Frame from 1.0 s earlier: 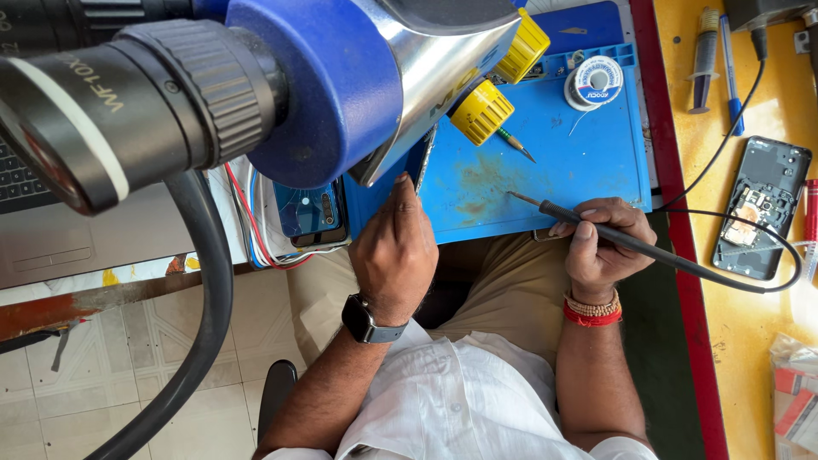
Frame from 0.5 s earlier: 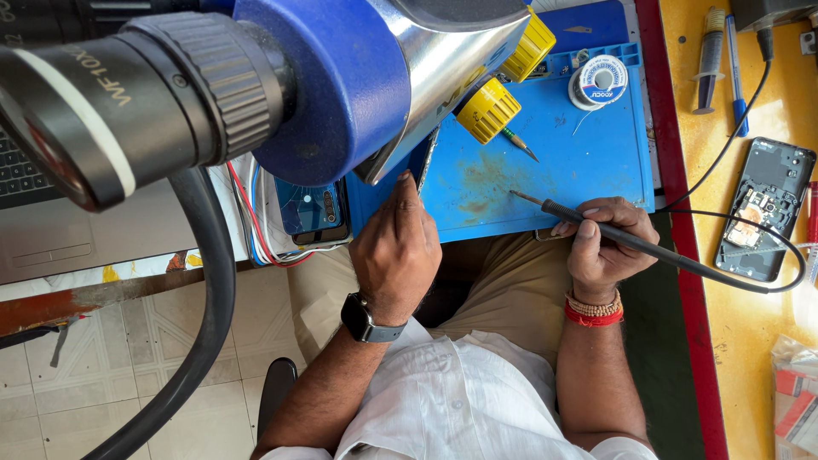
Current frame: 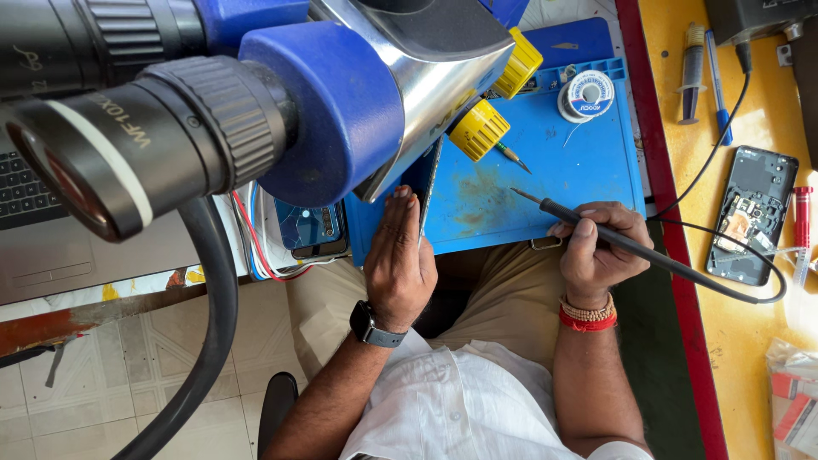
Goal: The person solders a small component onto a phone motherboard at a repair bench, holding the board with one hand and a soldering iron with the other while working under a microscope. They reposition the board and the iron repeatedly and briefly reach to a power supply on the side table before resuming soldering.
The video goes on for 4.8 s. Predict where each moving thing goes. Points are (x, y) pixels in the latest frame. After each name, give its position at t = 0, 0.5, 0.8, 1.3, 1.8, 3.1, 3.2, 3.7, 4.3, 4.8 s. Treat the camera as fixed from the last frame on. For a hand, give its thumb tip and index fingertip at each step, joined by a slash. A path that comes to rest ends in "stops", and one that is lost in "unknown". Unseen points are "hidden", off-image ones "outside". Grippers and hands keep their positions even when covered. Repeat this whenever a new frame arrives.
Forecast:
soldering iron with dark grey handle: (598, 229) (594, 227) (594, 227) (599, 228) (587, 234) (505, 229) stops
thin dark phone body with motherboard: (429, 185) (430, 190) (430, 191) (430, 191) (422, 195) (415, 197) stops
right hand: (590, 213)/(595, 214) (584, 211)/(590, 212) (586, 211)/(591, 212) (590, 212)/(595, 212) (579, 229)/(587, 215) (492, 216)/(508, 208) (490, 215)/(507, 207) (489, 213)/(503, 205) stops

